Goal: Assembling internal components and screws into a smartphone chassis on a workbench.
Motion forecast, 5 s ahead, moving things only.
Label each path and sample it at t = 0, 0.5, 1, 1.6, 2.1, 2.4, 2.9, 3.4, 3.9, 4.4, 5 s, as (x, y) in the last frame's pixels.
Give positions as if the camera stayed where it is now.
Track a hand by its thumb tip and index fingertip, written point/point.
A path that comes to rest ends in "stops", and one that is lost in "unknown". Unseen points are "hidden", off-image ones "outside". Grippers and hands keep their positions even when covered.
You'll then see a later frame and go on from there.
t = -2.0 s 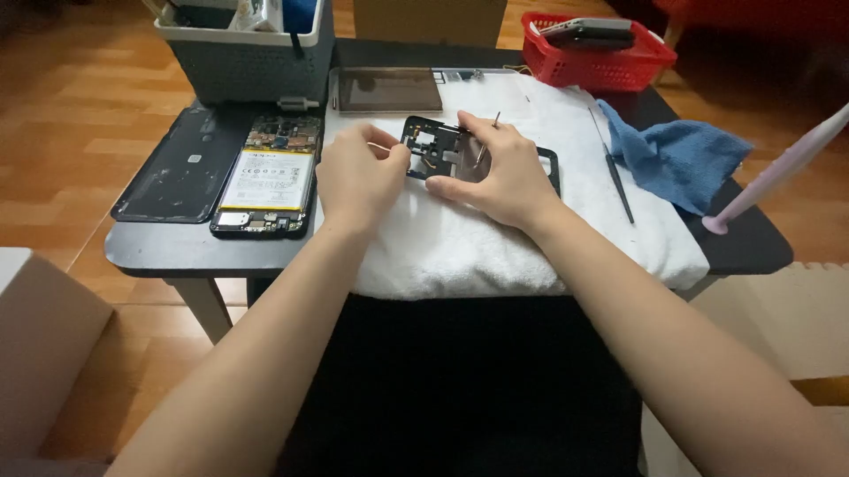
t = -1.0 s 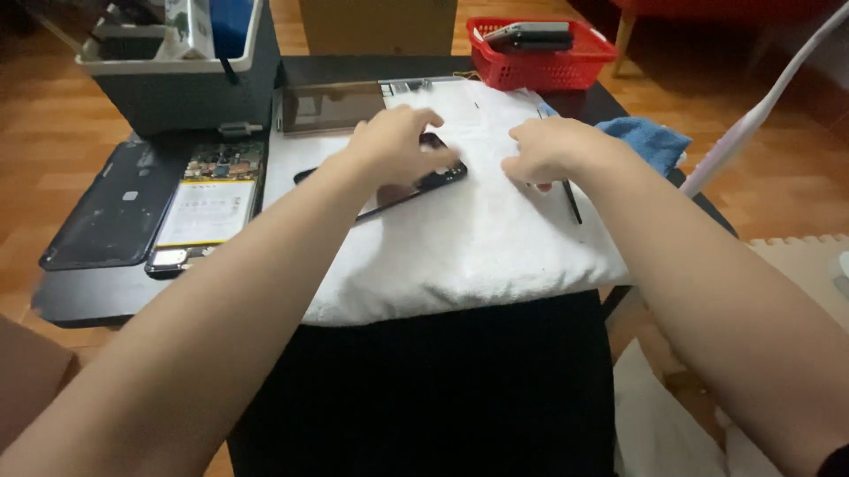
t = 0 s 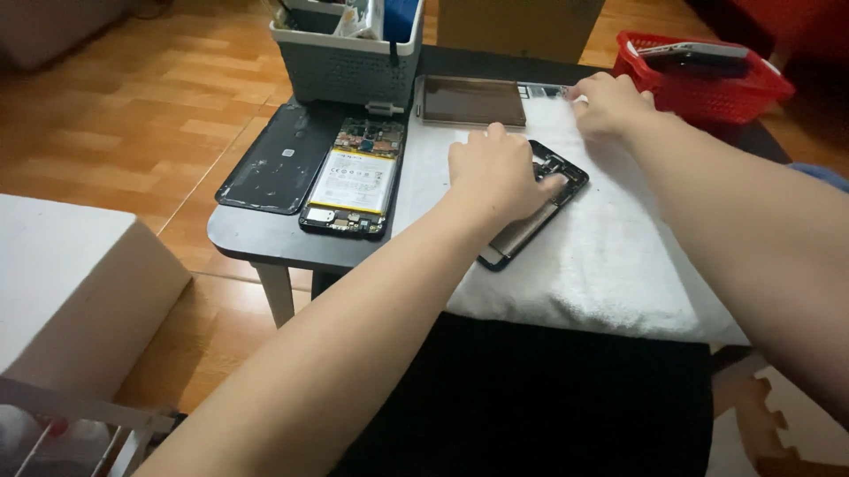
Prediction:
black phone mid-frame: (525, 209) (527, 209) (557, 233) (563, 240) stops
small silver metal bracket: (565, 91) (572, 90) (584, 92) (601, 93) (569, 162) (570, 159) (576, 155) stops
left hand: (566, 177)/(517, 165) (484, 165)/(504, 161) (503, 173)/(504, 174) (501, 157)/(521, 167) (509, 153)/(519, 160) (510, 154)/(521, 160) (510, 151)/(518, 160) (505, 151)/(514, 162) (511, 159)/(534, 165) (502, 158)/(514, 167) (508, 158)/(503, 163)
right hand: (583, 103)/(568, 101) (583, 100)/(567, 78) (600, 118)/(594, 115) (594, 88)/(594, 84) (559, 158)/(558, 146) (555, 162)/(552, 143) (557, 164)/(563, 141) (562, 161)/(568, 140) stops

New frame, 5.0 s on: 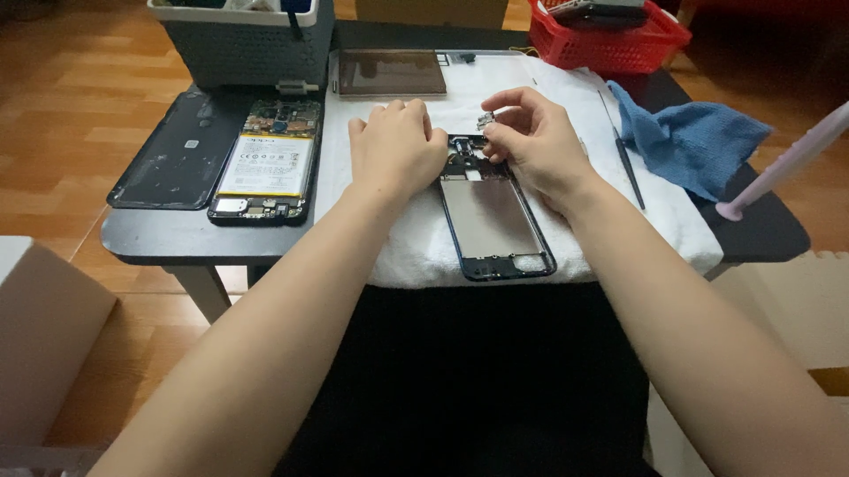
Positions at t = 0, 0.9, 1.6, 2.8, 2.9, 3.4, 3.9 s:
small silver metal bracket: (486, 119) (495, 115) (485, 124) (482, 120) (478, 123) (468, 128) (470, 127)
left hand: (430, 134)/(428, 140) (430, 127)/(459, 137) (438, 129)/(450, 132) (444, 133)/(450, 126) (453, 137)/(458, 129) (476, 133)/(467, 139) (471, 133)/(467, 138)
right hand: (485, 130)/(483, 106) (495, 122)/(493, 106) (486, 137)/(485, 115) (478, 123)/(481, 111) (473, 125)/(477, 111) (475, 126)/(465, 122) (474, 126)/(471, 125)

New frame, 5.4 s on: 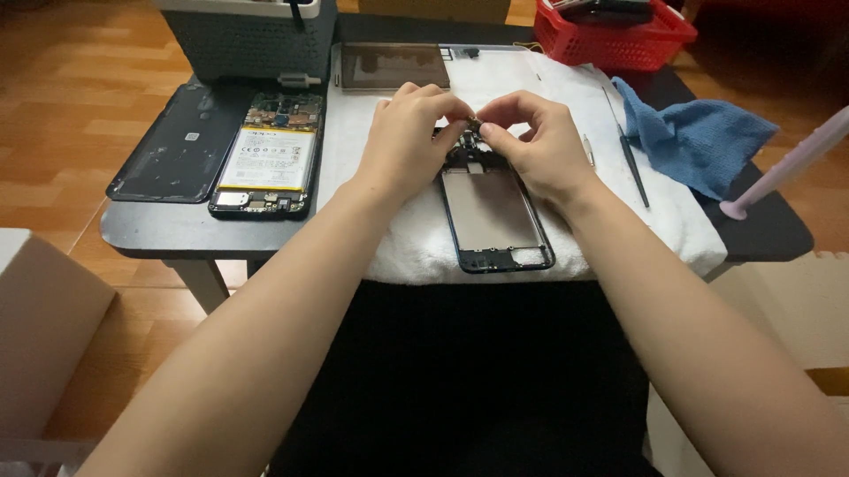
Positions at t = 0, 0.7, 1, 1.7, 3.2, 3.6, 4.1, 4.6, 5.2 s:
left hand: (460, 123)/(473, 123) (457, 127)/(467, 100) (454, 126)/(463, 103) (460, 124)/(470, 108) (474, 135)/(467, 124) (473, 131)/(465, 123) (468, 139)/(458, 128) stops

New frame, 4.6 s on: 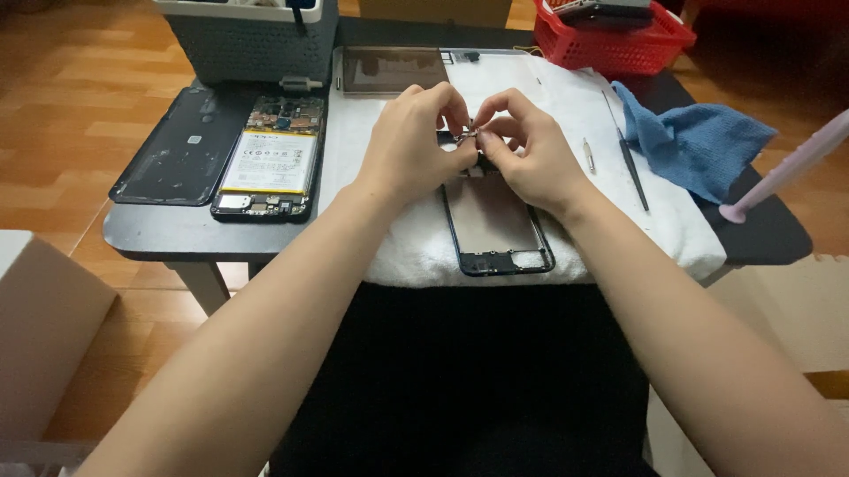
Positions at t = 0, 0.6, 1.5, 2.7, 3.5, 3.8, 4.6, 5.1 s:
small silver metal bracket: (470, 130) (471, 124) (487, 137) (470, 123) (456, 101) (460, 104) stops
left hand: (470, 142)/(459, 130) (467, 141)/(463, 127) (451, 138)/(461, 131) (466, 133)/(473, 115) (456, 118)/(457, 96) (466, 117)/(472, 87) (477, 131)/(482, 120) (465, 120)/(470, 99)
right hand: (481, 136)/(481, 125) (481, 133)/(483, 127) (495, 136)/(481, 130) (469, 127)/(472, 106) (456, 115)/(463, 90) (462, 111)/(477, 98) (477, 110)/(470, 113) (477, 115)/(469, 111)

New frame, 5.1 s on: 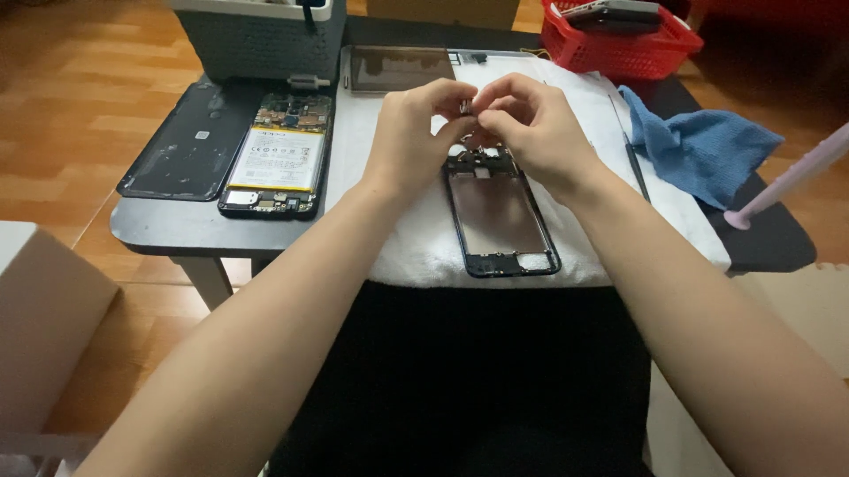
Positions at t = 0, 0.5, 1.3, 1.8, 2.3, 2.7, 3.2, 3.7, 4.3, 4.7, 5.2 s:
black phone mid-frame: (496, 204) (496, 204) (496, 204) (496, 204) (496, 204) (496, 204) (496, 204) (496, 204) (499, 211) (506, 227) (464, 197)
small silver metal bracket: (467, 107) (466, 124) (489, 140) (485, 145) (481, 147) (479, 147) (479, 149) hidden hidden hidden hidden
thin silver screwdriver bit: (594, 157) (594, 157) (594, 157) (594, 157) (594, 157) (594, 157) (594, 157) (594, 157) (594, 141) (550, 137) (553, 130)
left hand: (471, 121)/(477, 100) (463, 140)/(491, 114) (454, 140)/(471, 133) (453, 141)/(470, 136) (453, 141)/(471, 135) (452, 144)/(473, 133) (458, 146)/(469, 133) (463, 147)/(478, 159) (522, 164)/(483, 157) (548, 186)/(499, 154) (505, 186)/(500, 154)
right hand: (483, 116)/(476, 112) (463, 124)/(487, 124) (494, 143)/(487, 136) (498, 148)/(490, 147) (491, 150)/(489, 150) (491, 151)/(487, 150) (488, 154)/(487, 147) (519, 164)/(491, 152) (593, 151)/(591, 122) (554, 125)/(530, 124) (560, 125)/(539, 117)

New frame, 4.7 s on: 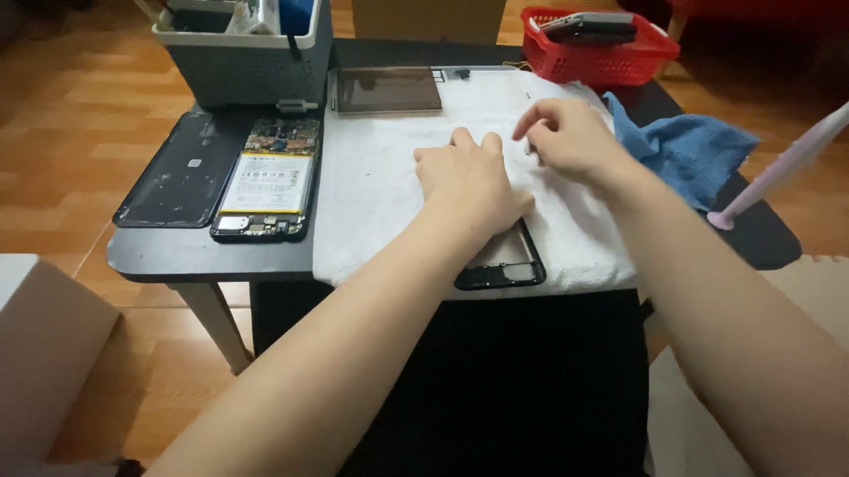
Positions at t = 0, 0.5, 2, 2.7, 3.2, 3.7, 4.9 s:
black phone mid-frame: (496, 236) (453, 208) (443, 165) (444, 160) (435, 167) stops
thin silver screwdriver bit: (532, 147) (533, 140) (535, 136) (537, 122) (546, 119) (540, 122) (527, 137)
left hand: (534, 194)/(486, 165) (493, 196)/(486, 165) (480, 184)/(489, 149) (484, 181)/(488, 167) (345, 112)/(353, 88) (337, 116)/(351, 89) (336, 126)/(343, 83)
right hand: (538, 134)/(515, 135) (544, 134)/(523, 128) (548, 137)/(523, 125) (520, 126)/(509, 117) (535, 112)/(518, 130) (528, 115)/(513, 136) (521, 126)/(519, 138)

